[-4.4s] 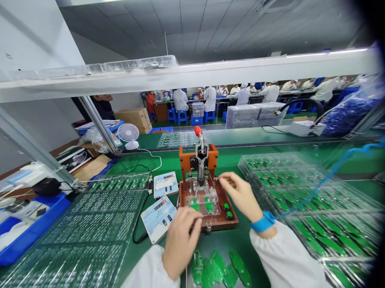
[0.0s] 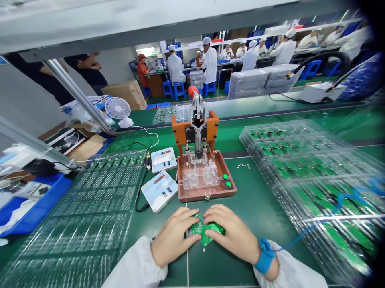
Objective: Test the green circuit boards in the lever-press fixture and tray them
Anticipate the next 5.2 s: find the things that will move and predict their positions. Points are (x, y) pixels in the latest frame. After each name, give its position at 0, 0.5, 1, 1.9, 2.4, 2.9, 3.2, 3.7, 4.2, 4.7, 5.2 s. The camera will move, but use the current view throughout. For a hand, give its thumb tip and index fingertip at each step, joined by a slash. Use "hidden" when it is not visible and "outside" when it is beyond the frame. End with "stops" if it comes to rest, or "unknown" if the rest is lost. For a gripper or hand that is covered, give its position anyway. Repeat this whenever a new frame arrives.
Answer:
red-handled press lever: (193, 91) (193, 91) (193, 91) (193, 91) (193, 91) (193, 91) (193, 91) (193, 91) (190, 71) (201, 141) (202, 150)
green oval circuit board: (197, 225) (194, 224) (177, 217) (191, 180) stops
green oval circuit board: (213, 229) (213, 229) (208, 233) (215, 217) (220, 190) (208, 179) (208, 180) stops
left hand: (199, 237)/(202, 224) (194, 229)/(198, 215) (171, 209)/(182, 206) (191, 176)/(191, 172) (193, 176)/(194, 171) (192, 176)/(193, 170) (181, 180)/(187, 177) (219, 222)/(224, 216) (220, 224)/(224, 217) (221, 223)/(225, 217) (224, 225)/(227, 220)
right hand: (206, 232)/(204, 227) (207, 234)/(205, 225) (203, 249)/(199, 232) (215, 228)/(212, 209) (218, 199)/(216, 189) (207, 183)/(206, 176) (208, 185)/(206, 178) (226, 138)/(222, 134) (185, 36)/(177, 66) (207, 157)/(188, 143) (203, 168)/(195, 152)

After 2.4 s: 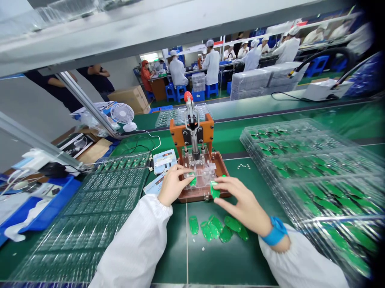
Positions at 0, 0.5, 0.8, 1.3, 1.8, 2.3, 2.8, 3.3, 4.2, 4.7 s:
red-handled press lever: (188, 97) (188, 97) (188, 97) (188, 97) (180, 82) (192, 144) (196, 152) stops
green oval circuit board: (215, 190) (206, 179) (205, 180) (200, 179) stops
left hand: (192, 177)/(193, 172) (191, 176)/(193, 171) (181, 181)/(186, 178) (217, 221)/(222, 215) (218, 223)/(223, 217) (219, 222)/(224, 217) (222, 224)/(226, 220) (168, 187)/(168, 167) (164, 196)/(164, 166) (166, 198)/(165, 166)
right hand: (216, 199)/(213, 189) (206, 184)/(205, 176) (206, 185)/(205, 178) (222, 139)/(218, 136) (174, 53)/(171, 77) (198, 158)/(178, 146) (198, 169)/(187, 154) stops

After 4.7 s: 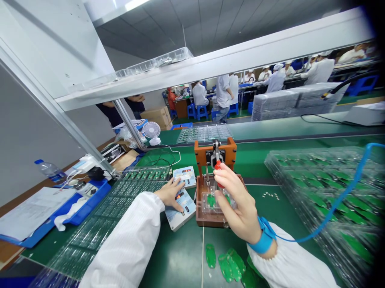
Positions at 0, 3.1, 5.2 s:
red-handled press lever: (219, 173) (222, 174) (217, 117)
right hand: (219, 192)/(214, 176) (221, 189)/(213, 173) (211, 103)/(203, 107)

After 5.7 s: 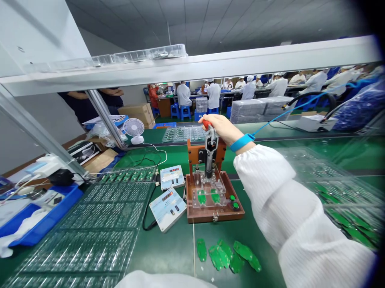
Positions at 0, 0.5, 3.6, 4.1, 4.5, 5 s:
green oval circuit board: (202, 198) (202, 198) (293, 153) hidden hidden hidden
right hand: (202, 115)/(199, 124) (231, 176)/(229, 172) (295, 151)/(299, 150) (296, 149)/(300, 148) (314, 161)/(334, 183) (235, 260)/(230, 258)

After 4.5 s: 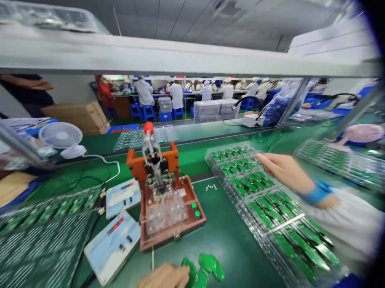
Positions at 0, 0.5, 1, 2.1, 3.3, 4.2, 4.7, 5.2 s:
red-handled press lever: (149, 129) (149, 129) (149, 129) (149, 129) (123, 199) (156, 196) stops
green oval circuit board: (188, 270) outside (163, 287) (159, 221) (155, 222) stops
green oval circuit board: hidden outside outside (177, 215) (132, 262) hidden hidden hidden
right hand: (253, 158)/(267, 174) (198, 287)/(193, 286) outside (174, 222)/(174, 215) (148, 186)/(118, 163) (161, 213)/(147, 204) (162, 213)/(145, 204) (161, 214)/(144, 205)

